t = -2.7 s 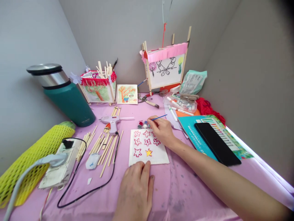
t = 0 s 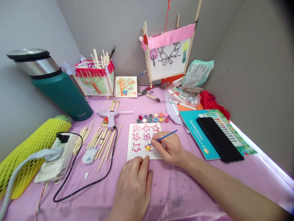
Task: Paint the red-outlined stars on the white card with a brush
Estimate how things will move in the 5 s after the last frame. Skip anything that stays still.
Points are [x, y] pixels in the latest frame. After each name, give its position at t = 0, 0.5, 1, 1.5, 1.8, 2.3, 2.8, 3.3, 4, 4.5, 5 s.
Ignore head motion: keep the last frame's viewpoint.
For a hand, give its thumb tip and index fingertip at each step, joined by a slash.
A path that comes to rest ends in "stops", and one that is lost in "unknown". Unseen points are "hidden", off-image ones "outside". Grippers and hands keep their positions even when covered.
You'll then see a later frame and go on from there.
blue paintbrush: [163, 137] [163, 138] [165, 140] [163, 140] [162, 141] [162, 143] [162, 143] [162, 143] [161, 142] [162, 141] [164, 140]

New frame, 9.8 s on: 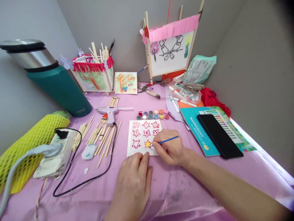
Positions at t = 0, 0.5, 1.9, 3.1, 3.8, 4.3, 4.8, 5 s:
blue paintbrush: [165, 141] [164, 140] [172, 137] [174, 136] [158, 144] [158, 140] [176, 133] [179, 133]
small yellow star cutout: [148, 144] [148, 144] [148, 144] [148, 144] [149, 144] [106, 136] [100, 139] [100, 139]
left hand: [149, 169]/[150, 154] [149, 169]/[150, 154] [146, 155]/[148, 145] [144, 141]/[144, 143] [143, 143]/[146, 145] [103, 136]/[103, 138] [145, 164]/[149, 154] [150, 166]/[153, 155]
right hand: [154, 143]/[154, 148] [153, 144]/[152, 148] [160, 126]/[156, 125] [163, 127]/[158, 127] [154, 138]/[147, 134] [157, 136]/[149, 131] [165, 126]/[161, 124] [165, 126]/[160, 125]

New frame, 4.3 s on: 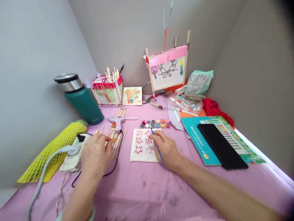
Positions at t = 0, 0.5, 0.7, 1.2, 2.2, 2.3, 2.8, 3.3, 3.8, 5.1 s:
blue paintbrush: [157, 146] [172, 140] [174, 140] [175, 128] [153, 117] [158, 117] [167, 136] stops
small yellow star cutout: [114, 141] [109, 144] stops
left hand: [112, 140]/[111, 142] [145, 167]/[149, 158] [149, 169]/[152, 160] [149, 169]/[152, 160] [151, 170]/[153, 160] [151, 171]/[152, 160] [151, 169]/[153, 160] stops
right hand: [157, 142]/[149, 138] [163, 133]/[159, 132] [162, 133]/[159, 132] [165, 126]/[161, 125] [150, 118]/[149, 120] [151, 118]/[150, 120] [162, 135]/[161, 139] [162, 136]/[160, 141] [160, 138]/[158, 144] [160, 138]/[159, 144]

